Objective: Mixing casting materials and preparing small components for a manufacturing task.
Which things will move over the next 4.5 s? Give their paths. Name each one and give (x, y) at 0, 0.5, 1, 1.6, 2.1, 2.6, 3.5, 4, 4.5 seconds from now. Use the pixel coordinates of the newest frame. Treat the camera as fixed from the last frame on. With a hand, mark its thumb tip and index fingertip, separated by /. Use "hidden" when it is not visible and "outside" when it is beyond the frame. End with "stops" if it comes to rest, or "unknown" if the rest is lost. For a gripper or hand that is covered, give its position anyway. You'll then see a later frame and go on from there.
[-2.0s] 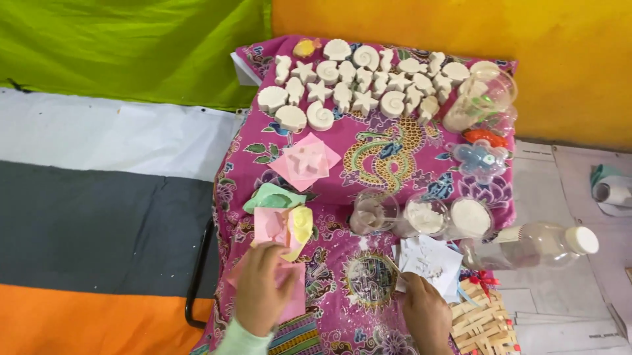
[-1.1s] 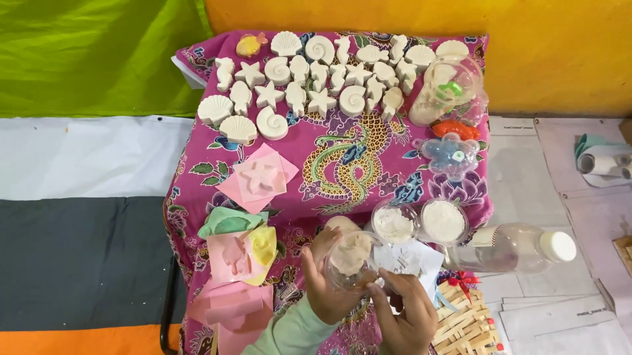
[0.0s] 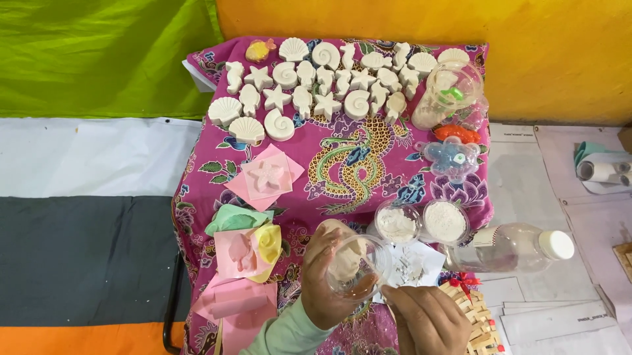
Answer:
clear plastic mixing cup: (353, 264) (356, 266) (353, 252) (375, 272) (379, 271) (382, 272) (368, 264) (370, 265) (365, 268)
clear plastic stirring spoon: (367, 264) (364, 278) hidden hidden (386, 278) (388, 281) hidden hidden (367, 280)
clear plastic powder spoon: hidden hidden (457, 256) (403, 233) (401, 233) (409, 241) (416, 229) (388, 281) (420, 241)
left hand: (375, 272)/(330, 251) (384, 287)/(335, 248) (375, 275)/(337, 222) (384, 303)/(382, 239) (386, 302)/(384, 240) (385, 304)/(385, 239) (383, 295)/(362, 234) (385, 296)/(351, 227) (377, 293)/(354, 237)
right hand: (386, 293)/(385, 288) (381, 293)/(372, 289) (465, 275)/(462, 266) (418, 240)/(412, 230) (422, 240)/(415, 238) (436, 240)/(422, 237) (467, 242)/(454, 242) (416, 290)/(401, 296) (445, 264)/(436, 261)

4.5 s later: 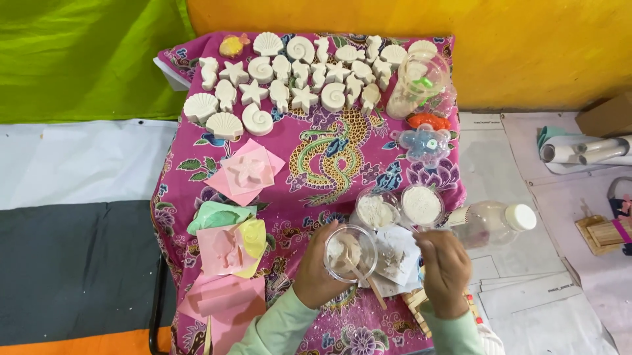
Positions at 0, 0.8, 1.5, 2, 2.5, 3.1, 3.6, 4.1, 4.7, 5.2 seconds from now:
clear plastic mixing cup: (350, 253) (363, 253) (351, 249) (349, 253) (358, 250) (354, 248) (345, 248) (336, 253) (326, 256) (326, 261)
clear plastic stirring spoon: (352, 264) hidden hidden (351, 263) hidden hidden hidden (340, 265) (333, 266) (335, 272)
clear plastic powder spoon: (399, 223) (392, 215) (401, 234) (399, 225) (382, 214) (390, 216) (396, 220) (374, 255) (393, 210) hidden
left hand: (362, 276)/(337, 224) (373, 280)/(356, 220) (365, 271)/(341, 219) (363, 277)/(343, 223) (370, 277)/(354, 221) (366, 273)/(347, 217) (361, 270)/(340, 220) (351, 276)/(330, 227) (342, 276)/(307, 228) (344, 284)/(300, 230)
right hand: (423, 242)/(414, 240) (417, 214)/(406, 213) (444, 237)/(429, 238) (428, 238)/(417, 238) (397, 212)/(390, 213) (427, 215)/(416, 217) (444, 224)/(437, 232) (403, 268)/(397, 275) (386, 225)/(403, 206) (447, 226)/(522, 230)

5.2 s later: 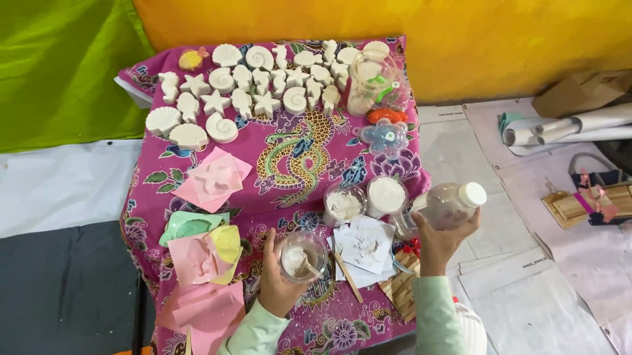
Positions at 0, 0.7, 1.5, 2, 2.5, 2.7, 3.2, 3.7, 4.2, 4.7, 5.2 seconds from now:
clear plastic mixing cup: (300, 257) (306, 260) (306, 260) (306, 260) (306, 260) (306, 260) (308, 263) (316, 284) (319, 284) (323, 282) (324, 284)
clear plastic water bottle: (441, 207) (479, 223) (409, 284) (364, 324) (414, 332) (427, 331) (405, 315) (392, 301) (389, 293) (392, 289) (394, 291)
white bottle cap: (472, 194) (514, 210) outside (342, 339) (273, 297) (275, 295) (262, 300) stops
clear plastic stirring spoon: (309, 267) (314, 270) (314, 270) (314, 270) (314, 270) (314, 270) (315, 276) (325, 299) (327, 302) (333, 300) (334, 302)
left hand: (319, 278)/(272, 230) (288, 326)/(235, 297) outside outside/(337, 304) (288, 305)/(270, 282) (285, 302)/(271, 280) (326, 295)/(274, 236) (338, 307)/(283, 256) (335, 311)/(287, 258) (340, 311)/(293, 257) (343, 310)/(294, 259)
right hand: (411, 211)/(479, 207) (452, 231)/(522, 211) unknown

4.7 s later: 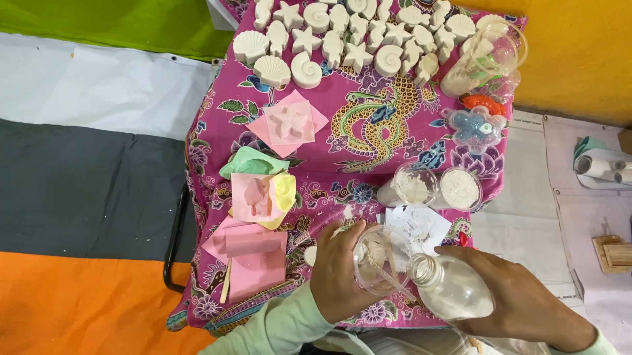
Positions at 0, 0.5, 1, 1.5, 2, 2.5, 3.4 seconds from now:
clear plastic mixing cup: (382, 258) (383, 261) (382, 262) (384, 264) (386, 266) (384, 266) (358, 218)
clear plastic water bottle: (451, 286) (454, 288) (453, 290) (453, 290) (453, 291) (453, 291) (489, 302)
clear plastic stirring spoon: (391, 279) (392, 281) (391, 283) (393, 285) (395, 288) (394, 288) (367, 233)
left hand: (398, 292)/(362, 225) (400, 292)/(365, 227) (399, 290)/(365, 229) (401, 295)/(367, 232) (402, 298)/(368, 234) (402, 298)/(366, 235) (374, 240)/(341, 188)
right hand: (455, 329)/(439, 250) (456, 331)/(442, 250) (454, 332)/(442, 249) (454, 334)/(442, 250) (454, 335)/(442, 250) (456, 336)/(442, 251) (473, 332)/(516, 264)

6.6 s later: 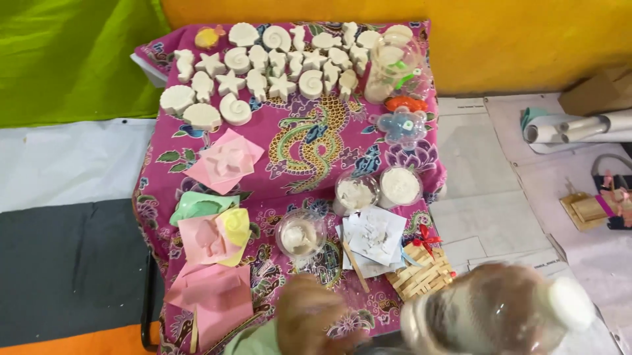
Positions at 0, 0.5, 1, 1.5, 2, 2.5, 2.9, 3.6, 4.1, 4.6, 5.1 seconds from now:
clear plastic mixing cup: (300, 236) (300, 236) (299, 236) (298, 238) (296, 248) (293, 246) (297, 248) stops
clear plastic water bottle: (489, 314) (456, 209) (455, 205) stops
white bottle cap: (570, 303) (491, 197) (490, 195) stops
clear plastic stirring spoon: (308, 247) (308, 247) (308, 245) (307, 246) (303, 250) (292, 248) (291, 256) (291, 251) (301, 249) (299, 244) (294, 259)
left hand: (363, 336)/(338, 330) (322, 276)/(253, 237) (325, 253)/(264, 224) (324, 250)/(265, 223) (315, 255)/(267, 236) (318, 260)/(269, 231) (319, 262)/(276, 232) (320, 260)/(282, 232) (316, 251)/(289, 242) (318, 253)/(282, 240) (322, 264)/(287, 237)
right hand: outside/(580, 328) (438, 206)/(501, 204) (432, 204)/(497, 201) (459, 256)/(490, 261) (306, 261)/(312, 244) (305, 255)/(299, 249) (312, 262)/(297, 264) (302, 260)/(295, 260) (313, 252)/(314, 253) (315, 253)/(313, 250) (314, 266)/(303, 263)

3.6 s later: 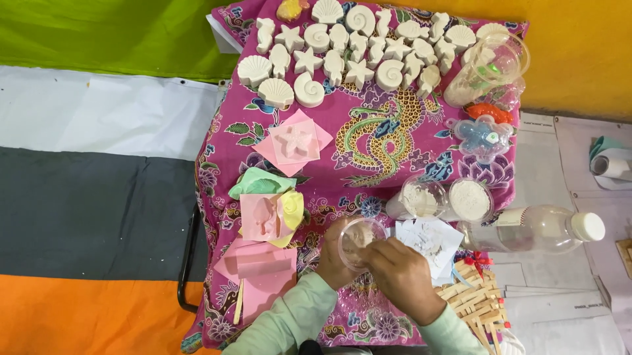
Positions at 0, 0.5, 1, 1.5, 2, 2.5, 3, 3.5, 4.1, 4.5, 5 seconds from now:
clear plastic stirring spoon: (359, 246) (366, 245) (366, 240) (366, 256) (367, 246) (366, 245) (368, 252) stops
left hand: (377, 259)/(344, 223) (375, 249)/(353, 235) (375, 251)/(345, 231) (378, 262)/(349, 229) (376, 259)/(350, 231) (374, 256)/(347, 231) (376, 265)/(347, 231) (377, 254)/(354, 234) stops
right hand: (364, 256)/(359, 255) (376, 250)/(375, 251) (379, 252)/(376, 248) (381, 266)/(372, 261) (385, 248)/(372, 247) (382, 250)/(376, 245) (379, 259)/(370, 259) (376, 251)/(372, 249) (382, 261)/(379, 256) (383, 266)/(381, 258) (385, 262)/(381, 261)

